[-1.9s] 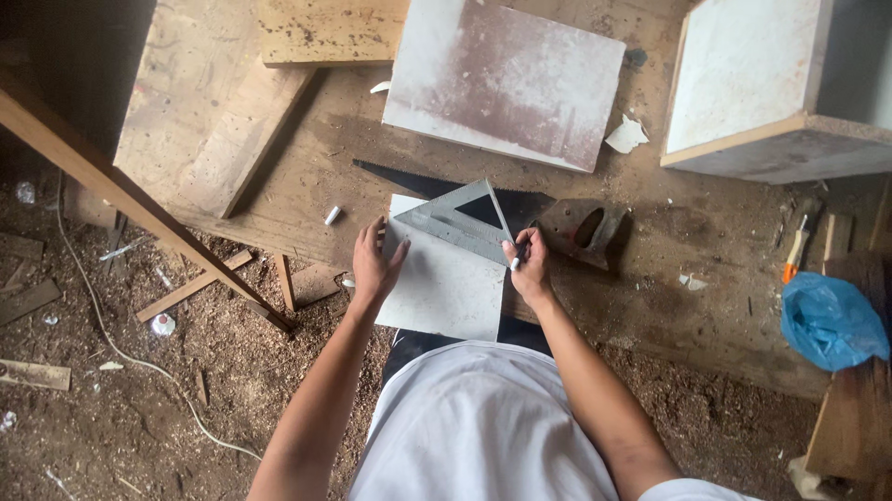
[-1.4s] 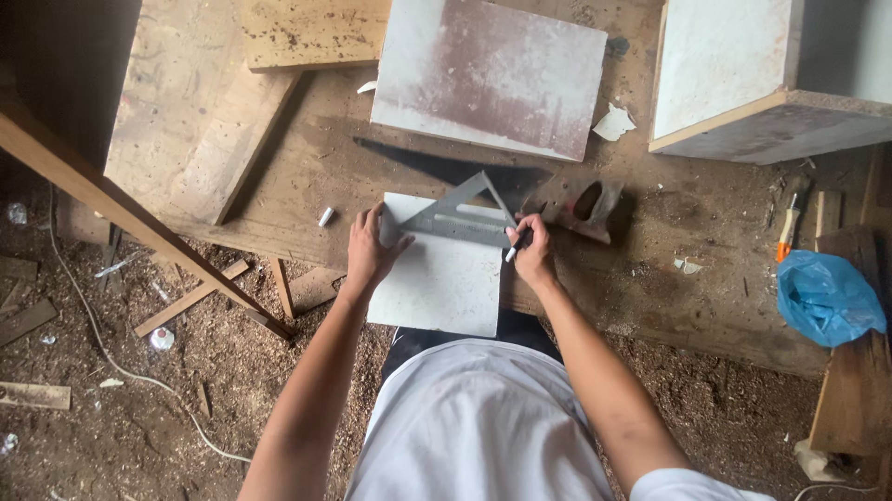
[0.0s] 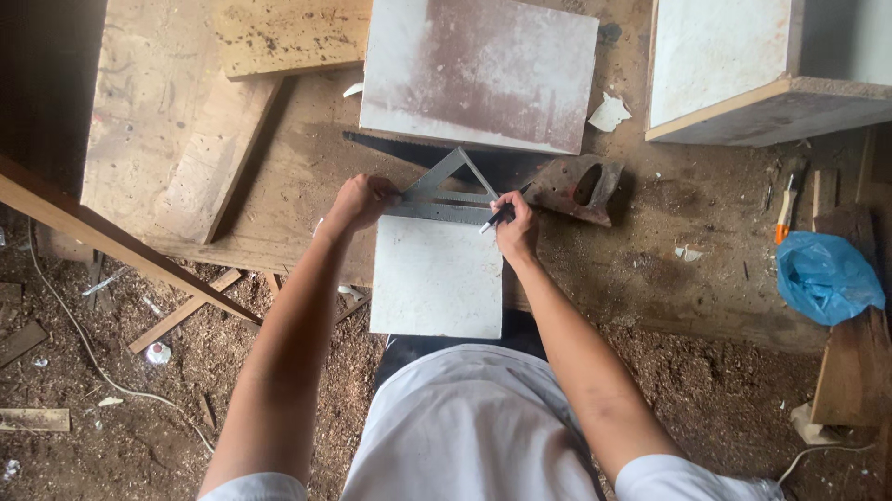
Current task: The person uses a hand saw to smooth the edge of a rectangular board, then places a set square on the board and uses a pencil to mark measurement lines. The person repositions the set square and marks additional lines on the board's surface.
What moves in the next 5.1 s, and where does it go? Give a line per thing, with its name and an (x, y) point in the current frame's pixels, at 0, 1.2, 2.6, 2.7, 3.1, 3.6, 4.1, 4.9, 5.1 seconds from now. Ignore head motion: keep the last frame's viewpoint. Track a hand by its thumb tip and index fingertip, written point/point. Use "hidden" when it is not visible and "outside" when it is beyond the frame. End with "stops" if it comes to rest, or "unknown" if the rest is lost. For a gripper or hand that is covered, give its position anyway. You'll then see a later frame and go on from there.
black marker pen with white end: (496, 217) (506, 218) (516, 226) (517, 226) (518, 226) (520, 229) (523, 231) (542, 239) (511, 255)
right hand: (493, 203)/(500, 206) (495, 205)/(505, 208) (509, 216)/(517, 214) (510, 213)/(517, 213) (510, 215)/(517, 215) (512, 216)/(519, 217) (512, 216)/(521, 217) (536, 210)/(534, 212) (496, 226)/(478, 216)

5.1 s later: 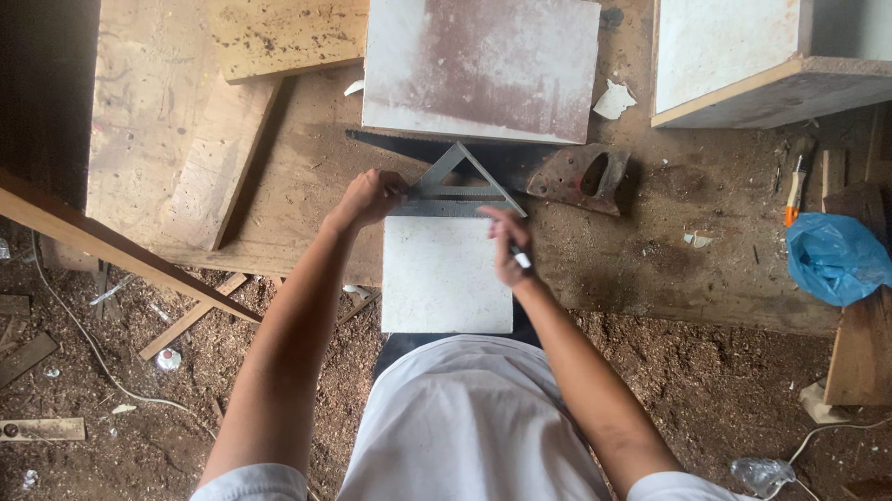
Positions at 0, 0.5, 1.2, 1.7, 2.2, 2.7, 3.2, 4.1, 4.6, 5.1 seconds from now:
black marker pen with white end: (516, 252) (420, 242) (411, 236) (416, 234) (451, 235) (457, 230) (457, 227) (534, 218) (517, 224) (516, 227)
right hand: (500, 223)/(482, 213) (405, 237)/(411, 231) (396, 232)/(402, 225) (400, 231)/(405, 225) (436, 228)/(441, 216) (442, 223)/(450, 200) (442, 222)/(449, 198) (515, 206)/(521, 198) (491, 216)/(509, 197) (488, 219)/(506, 198)

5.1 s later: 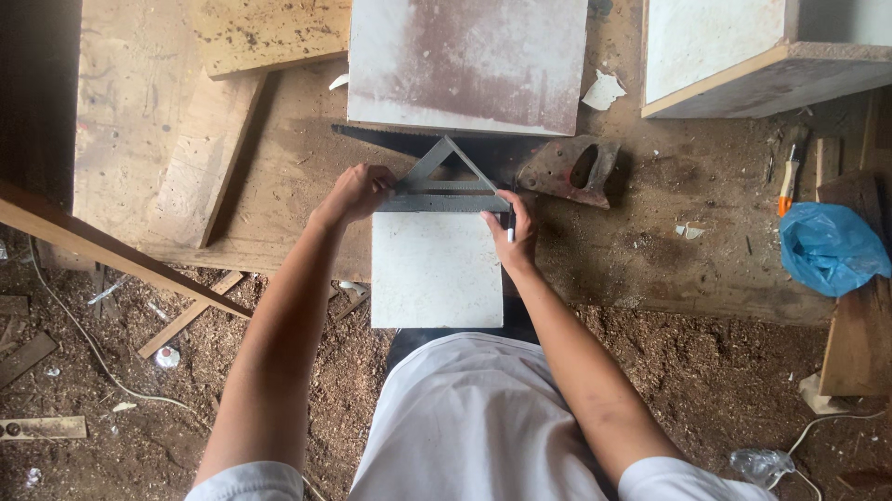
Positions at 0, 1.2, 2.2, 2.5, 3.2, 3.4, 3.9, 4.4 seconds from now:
black marker pen with white end: (510, 221) (513, 223) (439, 231) (439, 230) (480, 230) (502, 230) (524, 229) (536, 232)
left hand: (391, 188)/(394, 188) (403, 198)/(394, 190) (400, 204)/(388, 184) stops
right hand: (482, 214)/(499, 192) (485, 214)/(498, 197) (427, 226)/(429, 223) (429, 225)/(431, 223) (468, 218)/(468, 221) (489, 220)/(488, 222) (513, 218)/(512, 219) (526, 220)/(522, 223)

